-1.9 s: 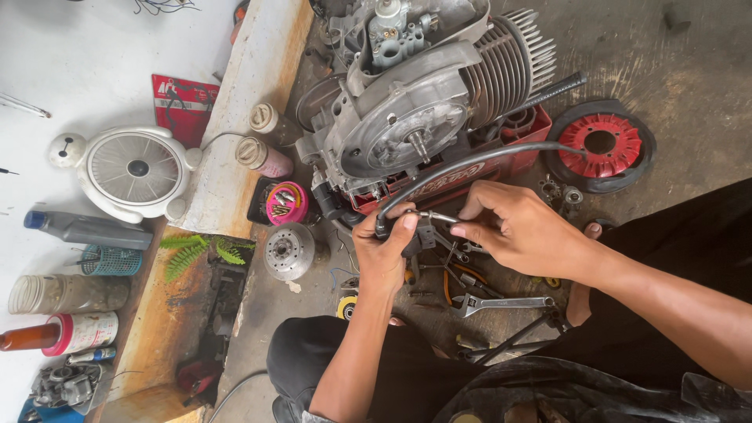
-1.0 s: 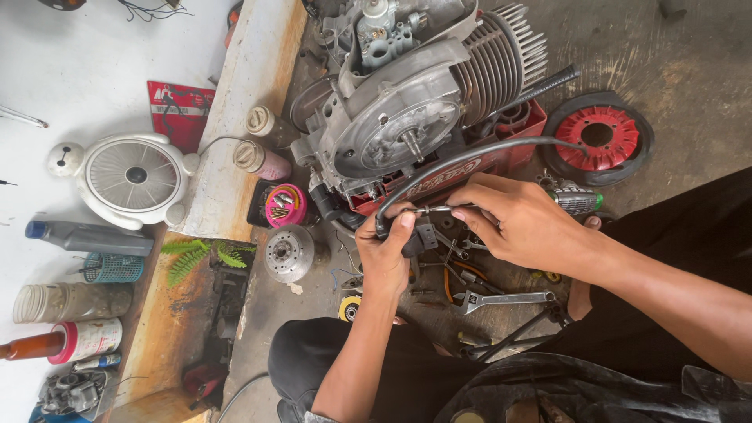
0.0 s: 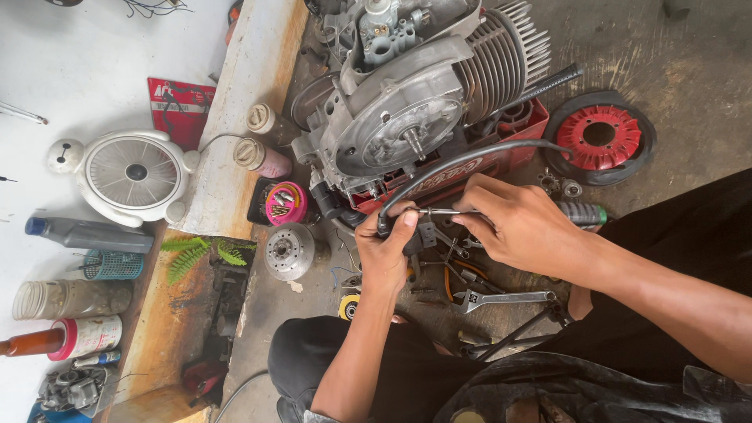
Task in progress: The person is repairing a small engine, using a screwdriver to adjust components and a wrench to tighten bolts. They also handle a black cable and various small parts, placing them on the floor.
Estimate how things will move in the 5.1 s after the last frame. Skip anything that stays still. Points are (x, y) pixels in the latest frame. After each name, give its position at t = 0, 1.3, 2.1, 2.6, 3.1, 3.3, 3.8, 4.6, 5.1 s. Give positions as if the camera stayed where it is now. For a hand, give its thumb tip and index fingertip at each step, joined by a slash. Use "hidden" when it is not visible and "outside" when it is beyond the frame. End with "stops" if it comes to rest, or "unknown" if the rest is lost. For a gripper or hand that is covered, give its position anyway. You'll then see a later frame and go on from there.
black ignition coil with long cable: (411, 236) (414, 238) (418, 238) (420, 239) (421, 239) (421, 240) (426, 240) (425, 242) (434, 243)
screwdriver with green and black handle: (535, 213) (541, 219) (548, 215) (550, 221) (546, 218) (539, 217) (546, 213) (544, 205) (532, 227)
left hand: (417, 215)/(412, 208) (415, 215)/(410, 205) (422, 216)/(417, 208) (419, 217)/(414, 210) (424, 215)/(419, 207) (424, 216)/(417, 206) (431, 219)/(425, 208) (432, 226)/(424, 217) (436, 225)/(430, 217)

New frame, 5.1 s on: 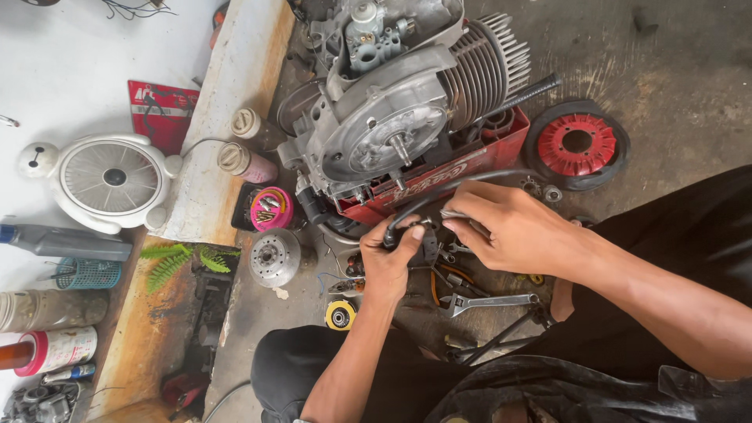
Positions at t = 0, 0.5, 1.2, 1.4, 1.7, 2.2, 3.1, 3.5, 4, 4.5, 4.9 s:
black ignition coil with long cable: (422, 246) (415, 246) (417, 248) (418, 254) (431, 262) (420, 255) (424, 257) (424, 258) (421, 256) (424, 256) (430, 259)
screwdriver with green and black handle: (517, 229) (498, 216) (489, 231) (490, 227) (492, 226) (496, 221) (535, 200) (541, 195) (537, 213) (542, 210) (517, 226)
left hand: (424, 228)/(417, 220) (413, 225)/(413, 216) (412, 224)/(412, 206) (404, 220)/(393, 193) (425, 228)/(421, 205) (398, 219)/(404, 208) (404, 222)/(410, 213) (408, 221)/(413, 216) (407, 220)/(413, 213) (413, 220)/(417, 215) (420, 222)/(427, 218)
right hand: (447, 220)/(445, 218) (458, 214)/(444, 178) (436, 219)/(429, 215) (443, 214)/(431, 210) (444, 212)/(432, 209) (449, 217)/(448, 193) (455, 207)/(465, 222) (464, 206)/(458, 220) (452, 218)/(454, 217) stops

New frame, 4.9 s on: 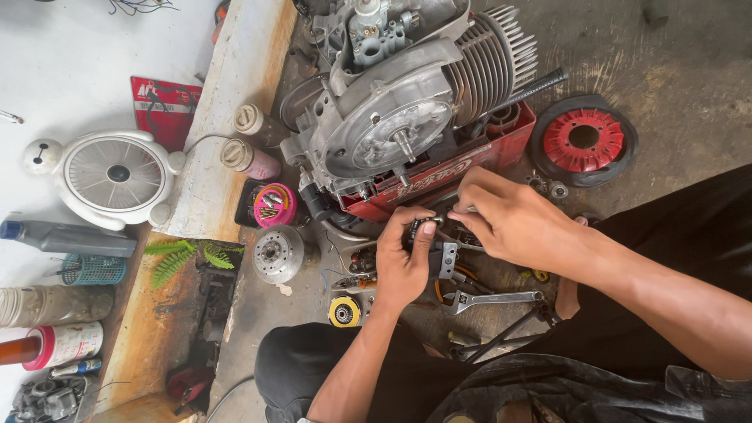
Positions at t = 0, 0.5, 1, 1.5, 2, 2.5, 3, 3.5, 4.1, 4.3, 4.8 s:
screwdriver with green and black handle: (523, 223) (515, 215) (548, 185) (549, 184) (548, 188) (547, 190) (549, 194) (554, 201) (556, 201) (559, 201) (559, 209)
right hand: (458, 212)/(462, 214) (467, 200)/(464, 179) (467, 202)/(460, 214) (477, 203)/(466, 216) (463, 210)/(460, 207) (459, 213)/(460, 215) (459, 214)/(464, 216) (462, 216)/(466, 214) (460, 216)/(468, 222) (463, 217)/(468, 223) (456, 227)/(454, 218)

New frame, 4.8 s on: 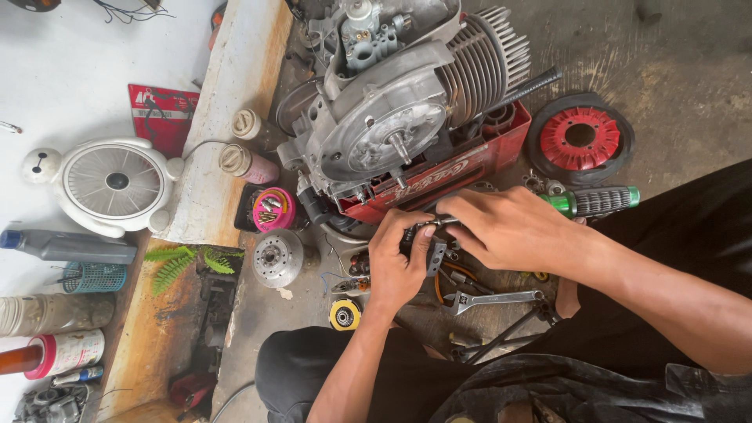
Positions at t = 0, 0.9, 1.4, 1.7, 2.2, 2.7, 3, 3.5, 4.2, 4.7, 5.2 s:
black ignition coil with long cable: (430, 253) (433, 257) (436, 262) (411, 261) (292, 293) (285, 300) (292, 296) (298, 296) (293, 301) (297, 299) (335, 293)
screwdriver with green and black handle: (552, 207) (550, 206) (550, 208) (532, 223) (522, 234) (515, 258) (517, 265) (527, 264) (495, 281) (482, 283) (494, 279)
left hand: (426, 221)/(432, 215) (425, 222)/(432, 215) (426, 225)/(433, 214) (401, 223)/(407, 203) (254, 260)/(278, 242) (260, 259)/(285, 267) (264, 257)/(287, 269) (270, 254)/(294, 263) (263, 266)/(291, 258) (266, 264)/(294, 255) (292, 255)/(340, 247)
right hand: (451, 227)/(448, 218) (448, 221)/(445, 222) (449, 222)/(446, 222) (465, 196)/(455, 182) (458, 184)/(462, 179) (468, 216)/(471, 214) (470, 226)/(472, 224) (477, 213)/(486, 223) (462, 261)/(464, 252) (446, 258)/(445, 251) (397, 221)/(377, 194)

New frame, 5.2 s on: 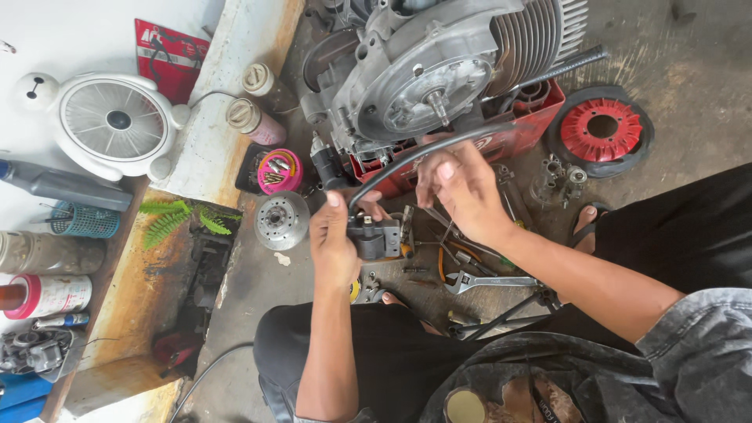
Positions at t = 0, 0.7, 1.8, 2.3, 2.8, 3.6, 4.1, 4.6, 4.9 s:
black ignition coil with long cable: (370, 239) (398, 243) (405, 241) (403, 239) (381, 244) (381, 262) (396, 270) (390, 266) (396, 271)
left hand: (330, 194)/(377, 194) (357, 193)/(409, 198) (365, 191)/(395, 207) (363, 191)/(386, 205) (333, 186)/(359, 203) (325, 209)/(352, 227) (350, 211)/(371, 234) (340, 209)/(361, 230) (354, 209)/(387, 215)
right hand: (445, 170)/(425, 140) (434, 136)/(429, 130) (502, 64)/(485, 48) (592, 17)/outside (630, 7)/outside (622, 38)/(599, 31) (641, 32)/(644, 28) (629, 40)/(633, 8) (628, 41)/(616, 30)

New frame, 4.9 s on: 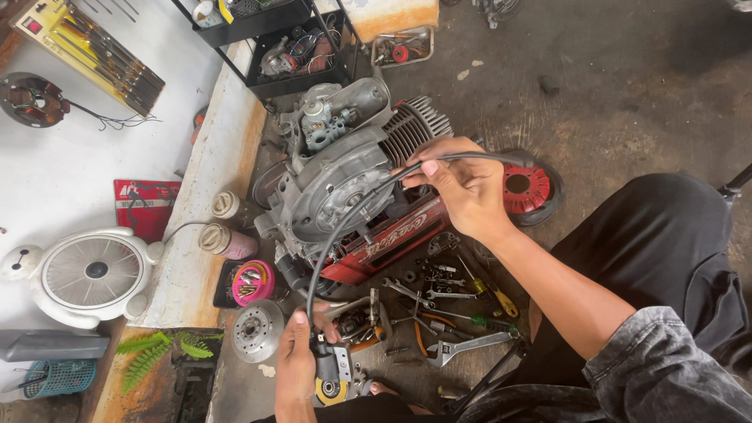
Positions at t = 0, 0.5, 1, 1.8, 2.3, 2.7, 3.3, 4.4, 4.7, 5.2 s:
black ignition coil with long cable: (328, 363) (336, 357) (313, 354) (319, 361) (346, 353) (340, 356) (350, 351) (270, 311) (215, 315) (220, 353)
left hand: (298, 313)/(330, 310) (300, 313)/(326, 319) (258, 322)/(289, 324) (265, 341)/(294, 339) (301, 328)/(328, 328) (291, 330)/(319, 328) (312, 330)/(340, 326) (268, 306)/(273, 287) (187, 308)/(201, 288) (185, 341)/(201, 315)
right hand: (427, 167)/(420, 161) (431, 158)/(442, 135) (452, 143)/(441, 141) (460, 144)/(454, 131) (478, 125)/(471, 132) (471, 134)/(468, 122) (399, 275)/(382, 258) (349, 177)/(323, 165) (379, 121)/(364, 122) (386, 163)/(384, 164)

